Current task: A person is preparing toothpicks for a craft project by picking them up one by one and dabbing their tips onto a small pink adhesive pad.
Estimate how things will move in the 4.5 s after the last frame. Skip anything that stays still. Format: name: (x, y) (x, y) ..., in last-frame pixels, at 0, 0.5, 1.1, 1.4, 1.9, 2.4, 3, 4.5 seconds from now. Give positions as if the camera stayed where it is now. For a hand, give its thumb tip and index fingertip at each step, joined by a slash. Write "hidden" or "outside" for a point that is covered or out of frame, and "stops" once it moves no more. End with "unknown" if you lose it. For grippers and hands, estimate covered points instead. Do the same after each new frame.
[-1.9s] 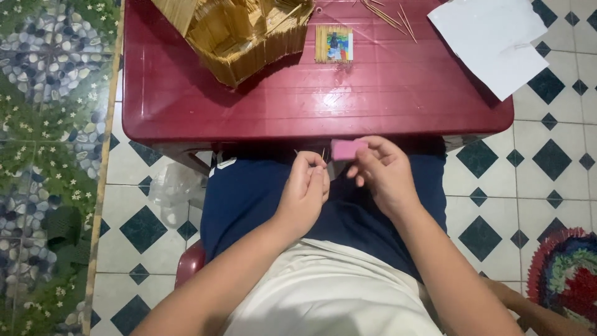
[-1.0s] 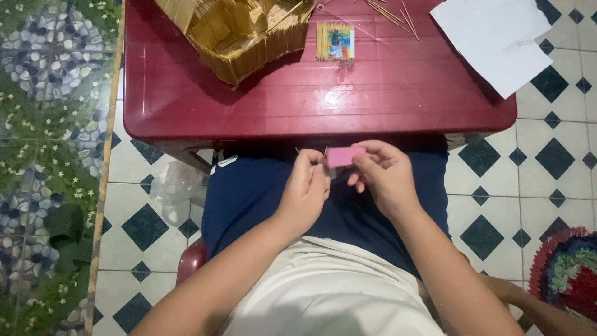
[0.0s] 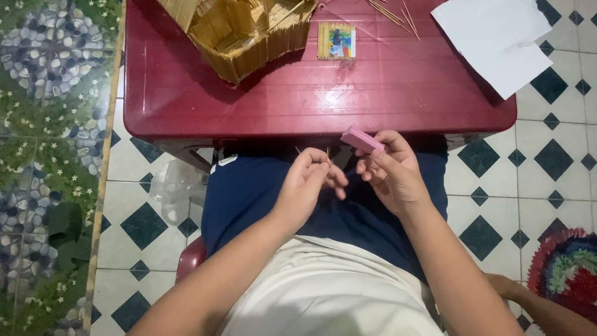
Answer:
pink rectangular block: (362, 141) (357, 141) (362, 136) (363, 136) (355, 158) (364, 154) (358, 156) (356, 154)
wooden toothpick: (328, 157) (322, 160) (329, 159) (341, 166) (336, 155) stops
left hand: (327, 165)/(332, 163) (321, 158)/(321, 154) (333, 161)/(325, 161) (340, 171)/(343, 171) (332, 166)/(345, 168) stops
right hand: (372, 151)/(375, 141) (368, 148)/(364, 141) (367, 143)/(359, 137) (369, 145)/(362, 139) (364, 155)/(355, 155) (371, 151)/(362, 150) stops

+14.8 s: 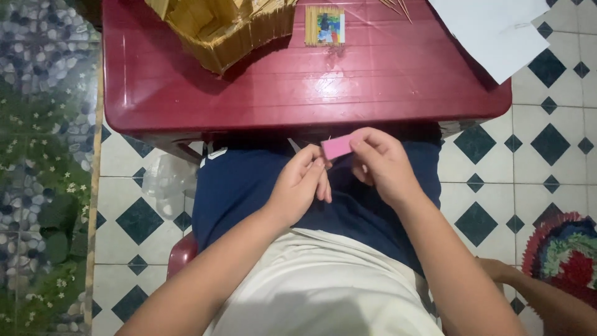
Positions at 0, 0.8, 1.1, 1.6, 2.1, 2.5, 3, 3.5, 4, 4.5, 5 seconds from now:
pink rectangular block: (340, 147) (352, 137) (351, 138) (345, 148) (355, 131) (357, 136) (350, 139) (352, 144) (354, 136) (345, 144) (362, 134)
right hand: (351, 137)/(345, 145) (365, 133)/(362, 137) (364, 134)/(359, 138) (355, 140)/(354, 146) (371, 128)/(364, 133) (372, 130)/(367, 136) (364, 133)/(360, 138) (365, 131)/(361, 137) (369, 127)/(366, 132) (356, 132)/(351, 142) (373, 124)/(367, 132)

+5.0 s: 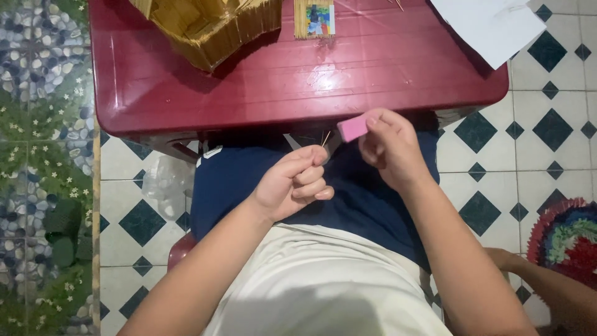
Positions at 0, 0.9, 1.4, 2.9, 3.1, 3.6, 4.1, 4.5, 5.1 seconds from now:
pink rectangular block: (355, 127) (351, 127) (351, 126) (352, 126) (339, 137) (388, 93) (373, 99) stops
wooden toothpick: (326, 141) (322, 138) (322, 139) (324, 141) (323, 143) (323, 140) (321, 139) (317, 143) (331, 32)
left hand: (318, 160)/(317, 160) (315, 155)/(316, 157) (315, 155)/(318, 160) (317, 155)/(330, 160) (319, 155)/(332, 162) (316, 154)/(329, 159) (317, 152)/(329, 159) (317, 154)/(326, 162) (319, 155)/(333, 162)
right hand: (367, 117)/(361, 125) (365, 117)/(362, 127) (365, 117)/(362, 125) (366, 118)/(362, 126) (350, 128)/(348, 134) (401, 102)/(403, 94) (337, 144)/(341, 125) (314, 176)/(321, 125) (324, 61)/(337, 3)

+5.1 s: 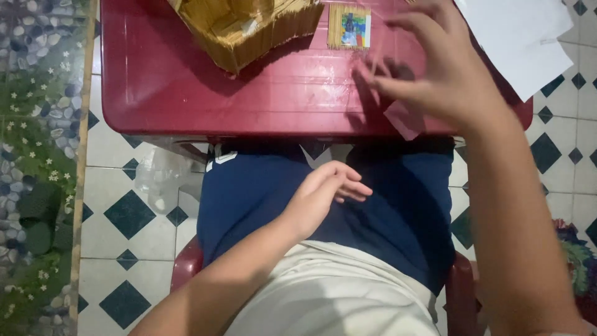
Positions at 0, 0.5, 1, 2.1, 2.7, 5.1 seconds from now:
wooden toothpick: (378, 51) (346, 25) (342, 25) (341, 27) (342, 29) hidden
right hand: (367, 81)/(387, 21) (349, 53)/(349, 4) (347, 54)/(347, 4) (347, 52)/(341, 5) (348, 55)/(347, 7) (565, 125)/(572, 113)

